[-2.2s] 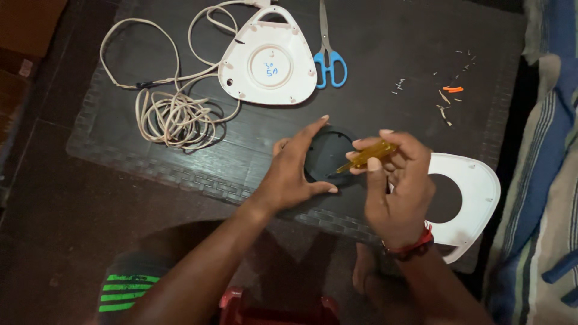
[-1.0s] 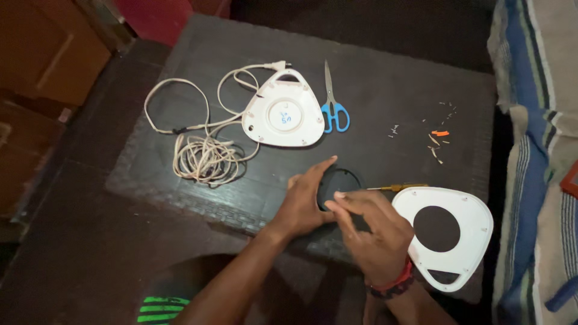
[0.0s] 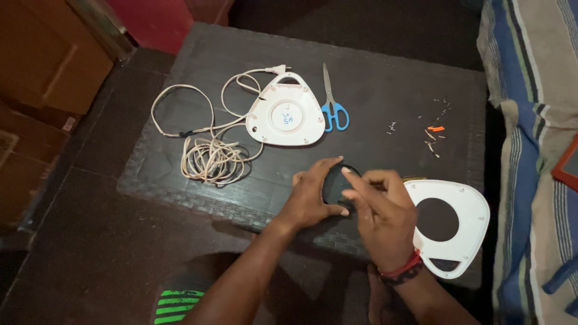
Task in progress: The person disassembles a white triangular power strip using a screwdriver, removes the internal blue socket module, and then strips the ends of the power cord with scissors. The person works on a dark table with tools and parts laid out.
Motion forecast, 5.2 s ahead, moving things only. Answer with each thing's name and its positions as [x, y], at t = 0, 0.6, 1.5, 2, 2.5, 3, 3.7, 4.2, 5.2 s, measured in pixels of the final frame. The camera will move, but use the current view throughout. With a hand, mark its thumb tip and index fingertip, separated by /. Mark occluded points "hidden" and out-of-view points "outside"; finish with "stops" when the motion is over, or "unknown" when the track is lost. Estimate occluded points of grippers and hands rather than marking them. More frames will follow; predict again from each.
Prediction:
black round plastic housing: [338, 185] [342, 184] [341, 183] [338, 186] [335, 189] [338, 187] [320, 165] [357, 193] [354, 198]
yellow screwdriver: hidden [357, 209] hidden hidden [348, 196] [411, 161] [320, 164] stops
amber tester screwdriver with metal cap: [414, 179] [414, 179] [414, 179] [414, 179] [414, 179] [414, 179] [381, 185] [421, 153] [386, 201]
left hand: [348, 216]/[340, 157] [346, 216]/[339, 158] [343, 215]/[341, 161] [345, 216]/[340, 160] [344, 215]/[340, 160] [337, 214]/[333, 154] [327, 194]/[306, 132] [354, 223]/[357, 154] [352, 229]/[353, 162]
right hand: [345, 192]/[346, 170] [367, 204]/[357, 186] [356, 198]/[334, 181] [342, 192]/[343, 176] [354, 192]/[337, 171] [440, 159]/[447, 154] [386, 198]/[383, 175] [426, 151]/[424, 149] [382, 196]/[379, 197]

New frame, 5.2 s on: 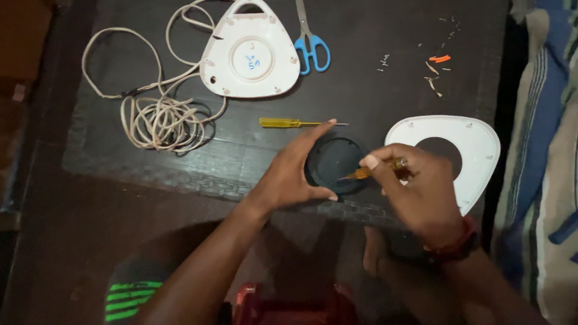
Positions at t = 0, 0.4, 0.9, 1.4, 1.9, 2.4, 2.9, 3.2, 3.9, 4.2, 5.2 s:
amber tester screwdriver with metal cap: [372, 170] [368, 164] [354, 169] [333, 188] [332, 201] [330, 222] [329, 209] [330, 205] [337, 200] [336, 201] [334, 204]
right hand: [368, 163]/[365, 164] [355, 171]/[365, 160] [340, 180]/[353, 163] [328, 193]/[333, 172] [337, 188]/[336, 172] [336, 198]/[334, 168] [342, 184]/[345, 168] [351, 182]/[340, 157] [350, 181]/[335, 167] [336, 195]/[326, 172] [339, 183]/[324, 169]

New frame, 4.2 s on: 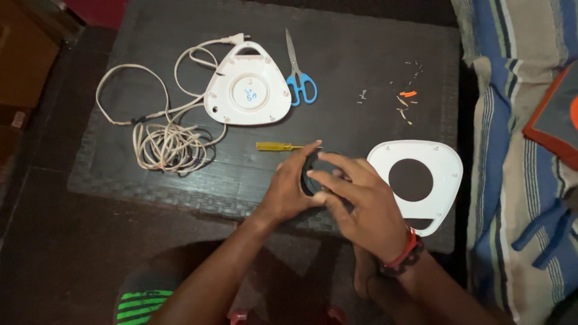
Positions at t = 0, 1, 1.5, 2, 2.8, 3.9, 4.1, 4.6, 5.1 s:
black round plastic housing: [316, 173] [324, 171] [322, 169] [321, 170] [323, 169] [330, 167] [326, 178] [320, 175] [326, 182]
amber tester screwdriver with metal cap: [326, 187] [323, 186] hidden hidden [327, 184] hidden hidden [335, 175] [385, 159]
right hand: [324, 199]/[316, 179] [326, 190]/[314, 178] [321, 197]/[316, 182] [322, 193]/[318, 178] [323, 193]/[324, 176] [327, 193]/[322, 179] [334, 184]/[321, 166] [334, 184]/[325, 154] [406, 143]/[408, 132]

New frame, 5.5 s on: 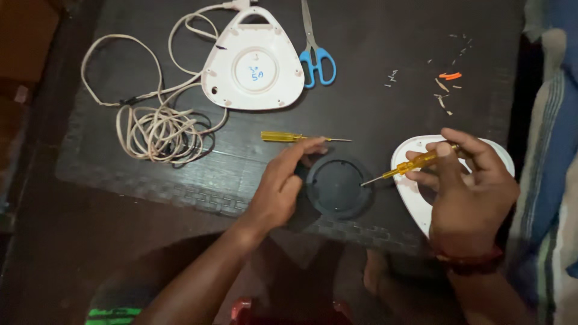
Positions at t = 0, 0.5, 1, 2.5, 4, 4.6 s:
black round plastic housing: [339, 186] [339, 186] [341, 193] [336, 206] [333, 208] [328, 207]
amber tester screwdriver with metal cap: [411, 165] [414, 158] [384, 163] [344, 183] [336, 198] [331, 191]
left hand: [300, 178]/[319, 137] [289, 175]/[318, 138] [318, 184]/[323, 163] [335, 200]/[327, 171] [330, 200]/[329, 176] [328, 197]/[329, 175]
right hand: [441, 145]/[442, 134] [440, 136]/[450, 122] [404, 165]/[416, 142] [339, 185]/[343, 160] [335, 193]/[331, 169] [331, 195]/[316, 174]

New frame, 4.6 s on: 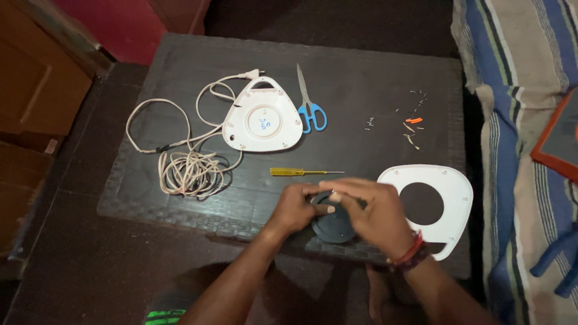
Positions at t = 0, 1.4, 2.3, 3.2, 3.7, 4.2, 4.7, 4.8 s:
right hand: [335, 197]/[323, 181] [344, 184]/[338, 169] [340, 185]/[331, 174] [348, 178]/[339, 165] [341, 184]/[339, 171] [342, 180]/[339, 168] [341, 180]/[339, 169] [347, 176]/[342, 162]

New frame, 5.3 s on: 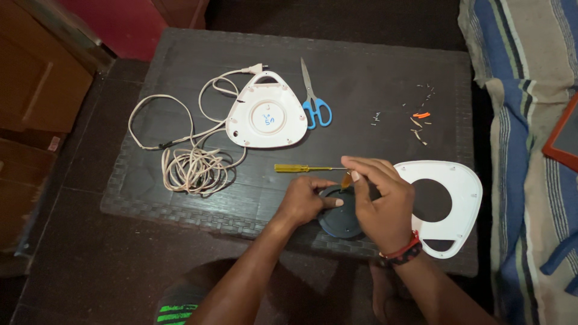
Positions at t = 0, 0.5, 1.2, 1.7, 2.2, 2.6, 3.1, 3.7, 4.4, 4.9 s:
black round plastic housing: [342, 213] [347, 214] [334, 181] [326, 180] [343, 186] [292, 159] [308, 198] [279, 201] stops
blue round socket module: hidden hidden [344, 199] [344, 179] [378, 170] [399, 175] [358, 211] [349, 217] stops
amber tester screwdriver with metal cap: [347, 180] [374, 150] [370, 138] stops
left hand: [340, 205]/[336, 187] [340, 201]/[335, 187] [316, 171]/[312, 168] [308, 155]/[342, 163] [322, 160]/[349, 167] [277, 140]/[299, 131] [327, 224]/[309, 181] [323, 178]/[325, 176] [319, 161]/[323, 162] [325, 157]/[323, 158]
right hand: [354, 172]/[346, 159] [399, 147]/[397, 132] [377, 156]/[376, 142] [330, 208]/[346, 151] [359, 186]/[380, 148] [400, 174]/[385, 161] [367, 207]/[376, 195] [340, 192]/[343, 188] [351, 179]/[349, 175] [339, 181]/[338, 183]

